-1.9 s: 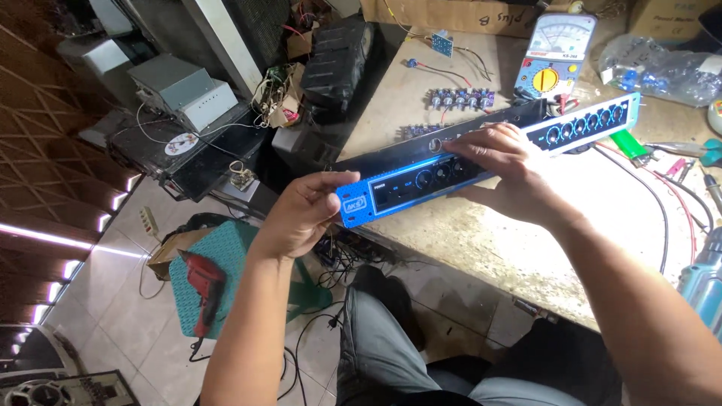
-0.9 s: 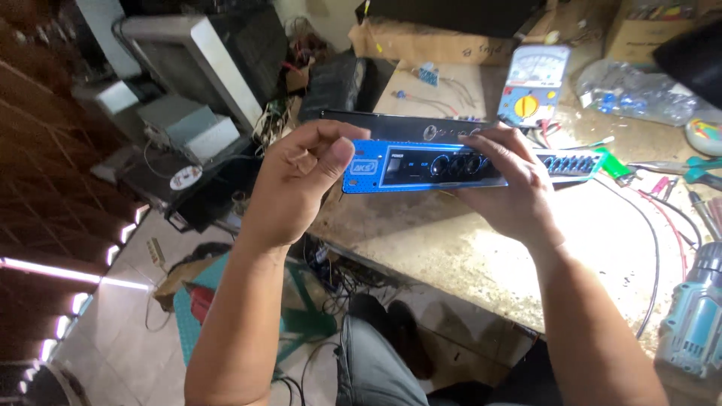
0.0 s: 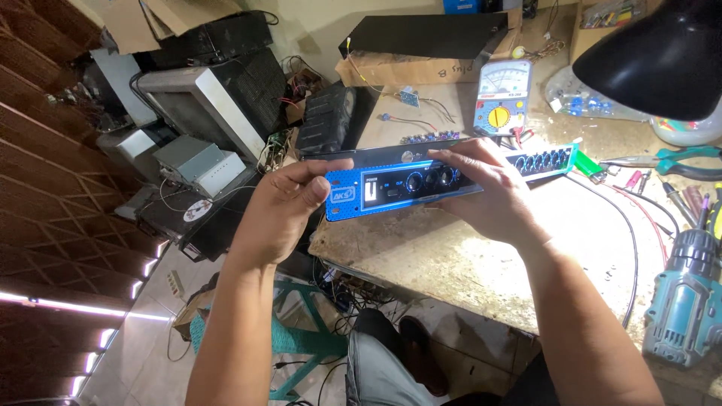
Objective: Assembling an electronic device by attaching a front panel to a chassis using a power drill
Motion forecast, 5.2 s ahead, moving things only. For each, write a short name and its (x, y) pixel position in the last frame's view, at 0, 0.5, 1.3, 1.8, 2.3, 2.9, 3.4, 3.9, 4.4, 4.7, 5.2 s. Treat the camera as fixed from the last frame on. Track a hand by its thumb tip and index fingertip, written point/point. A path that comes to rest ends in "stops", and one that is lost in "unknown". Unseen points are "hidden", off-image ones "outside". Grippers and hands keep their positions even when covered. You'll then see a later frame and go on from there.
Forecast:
blue front panel: (453, 178) (451, 186) (456, 192) (457, 194) (454, 195) (453, 237) (455, 254) (454, 259) (458, 257) (462, 260) (474, 253)
black metal chassis: (423, 155) (424, 160) (421, 163) (420, 165) (417, 167) (425, 213) (430, 227) (430, 231) (427, 235) (432, 237) (445, 230)
teal cordless drill: (686, 302) (686, 302) (686, 302) (686, 302) (686, 302) (686, 302) (686, 302) (686, 302) (686, 302) (686, 302) (703, 316)
left hand: (334, 184)/(348, 159) (332, 226)/(340, 181) (332, 239)/(341, 201) (332, 243)/(339, 203) (329, 248)/(336, 209) (353, 310)/(341, 284) (375, 314)/(360, 310) (376, 319)/(362, 319) (378, 324)/(368, 323) (381, 323)/(372, 324) (402, 319)/(390, 323)
right hand: (430, 201)/(432, 155) (422, 211)/(420, 165) (372, 238)/(371, 192) (368, 244)/(369, 196) (366, 247)/(364, 201) (366, 300)/(361, 274) (380, 310)/(372, 297) (441, 259)/(451, 242) (456, 258)/(461, 231) (479, 264)/(487, 228) outside

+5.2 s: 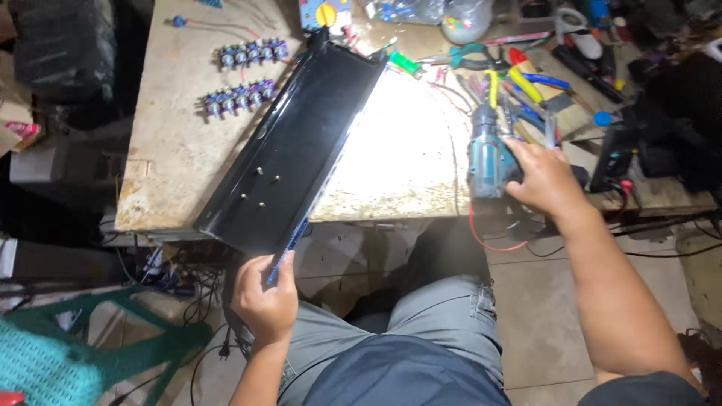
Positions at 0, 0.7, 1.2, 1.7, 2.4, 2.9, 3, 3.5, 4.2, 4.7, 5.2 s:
blue front panel: (333, 166) (335, 169) (324, 161) (324, 161) (324, 161) (324, 161) (324, 161) (324, 161) (328, 164) (332, 163) (340, 152)
teal cordless drill: (492, 164) (517, 226) (536, 258) (522, 274) (475, 319) (455, 328) (448, 336) (409, 335) (381, 328) (377, 334) (369, 330)
small screw: hidden hidden hidden hidden (363, 252) (350, 268) (346, 273) (305, 267) (283, 262) (282, 263) hidden
left hand: (287, 252)/(275, 262) (310, 256)/(270, 251) (398, 164)/(371, 149) (402, 164)/(398, 160) (353, 240)/(358, 235) (341, 263)/(346, 264) (338, 264)/(343, 268) (287, 283)/(265, 287) (279, 274)/(271, 257) (284, 281)/(273, 258) (276, 283)/(273, 259)
right hand: (511, 186)/(506, 138) (536, 254)/(530, 199) (515, 288)/(515, 261) (504, 299)/(492, 274) (466, 350)/(457, 328) (442, 363)/(440, 324) (432, 366)/(440, 334) (391, 364)/(394, 329) (364, 351)/(372, 325) (358, 356)/(364, 321) (354, 341)/(357, 305)

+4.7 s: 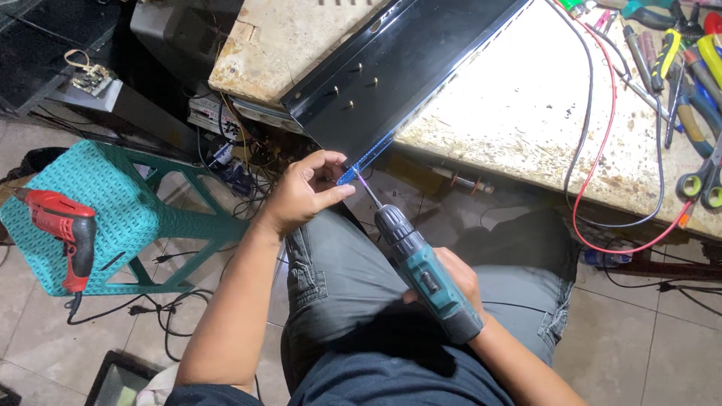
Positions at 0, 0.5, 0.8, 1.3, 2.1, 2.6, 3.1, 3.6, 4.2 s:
blue front panel: (434, 94) (451, 81) (448, 82) (432, 86) (440, 42) (450, 46) (457, 79) stops
black metal chassis: (398, 65) (404, 64) (400, 64) (385, 72) (385, 22) (397, 30) (417, 53) (426, 48) (426, 48)
teal cordless drill: (430, 279) (418, 276) (413, 273) (412, 269) (432, 268) (442, 254) (456, 259) (452, 262) (456, 258)
left hand: (350, 192)/(347, 164) (342, 190)/(346, 164) (338, 191)/(343, 167) (333, 191)/(337, 163) (307, 113)/(312, 91) (320, 129)/(322, 110) (362, 174)/(359, 158) (489, 115)/(502, 114) (498, 87)/(501, 89)
right hand: (401, 292)/(418, 262) (395, 281)/(413, 246) (433, 256)/(423, 240) (433, 249)/(425, 238) (389, 289)/(412, 261) (407, 284)/(419, 270) (447, 276)/(418, 267) (442, 277)/(413, 272) (445, 273)/(414, 273)

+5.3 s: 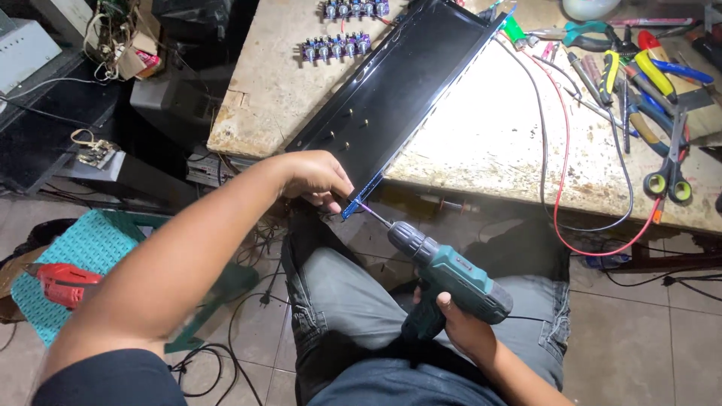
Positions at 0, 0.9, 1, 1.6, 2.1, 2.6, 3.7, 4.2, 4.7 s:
teal cordless drill: (455, 280) (449, 280) (449, 281) (446, 282) (449, 282) (458, 283) (456, 284) (526, 283) (649, 273)
left hand: (352, 194)/(351, 196) (344, 194)/(345, 196) (346, 195)/(347, 197) (346, 197)/(347, 197) (343, 202)/(349, 195) (349, 209)/(355, 198) (349, 206)/(355, 197) (335, 173)/(337, 165) (517, 132)/(514, 132)
right hand: (444, 295)/(419, 282) (434, 293)/(412, 292) (434, 294)/(411, 285) (432, 298)/(409, 286) (423, 294)/(411, 286) (436, 293)/(421, 284) (454, 302)/(419, 284) (532, 308)/(490, 271) (668, 296)/(597, 243)

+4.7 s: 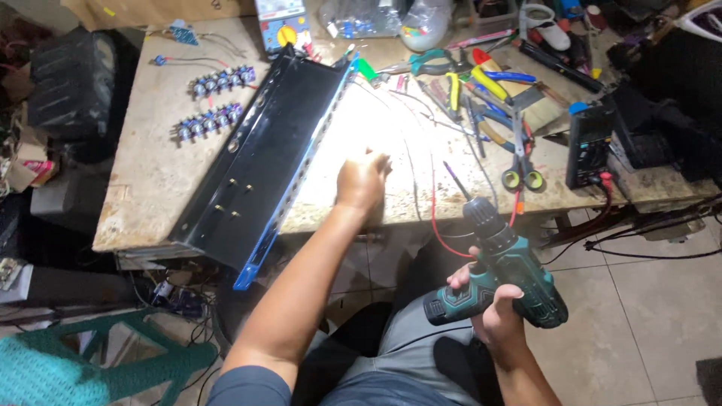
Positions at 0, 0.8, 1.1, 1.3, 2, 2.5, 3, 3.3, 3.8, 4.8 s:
teal cordless drill: (508, 271) (493, 270) (486, 266) (486, 266) (506, 268) (427, 316) (361, 321) (360, 321) (356, 321) (366, 314)
small screw: hidden hidden (403, 178) (405, 179) (437, 175) (322, 247) (258, 271) (259, 270) (257, 269) (262, 265)
left hand: (389, 162)/(388, 163) (390, 160)/(394, 157) (396, 167)/(401, 173) (402, 170)/(406, 176) (404, 161)/(397, 167) (226, 230)/(234, 231) (232, 253)/(234, 257) (231, 255)/(235, 259) (229, 258)/(232, 262) (234, 261)/(234, 268)
right hand: (519, 291)/(469, 250) (493, 288)/(451, 272) (482, 284)/(444, 269) (484, 283)/(444, 267) (504, 284)/(467, 259) (415, 344)/(403, 319) (344, 351)/(351, 325) (346, 352)/(351, 335) (342, 346)/(346, 325) (356, 340)/(352, 321)

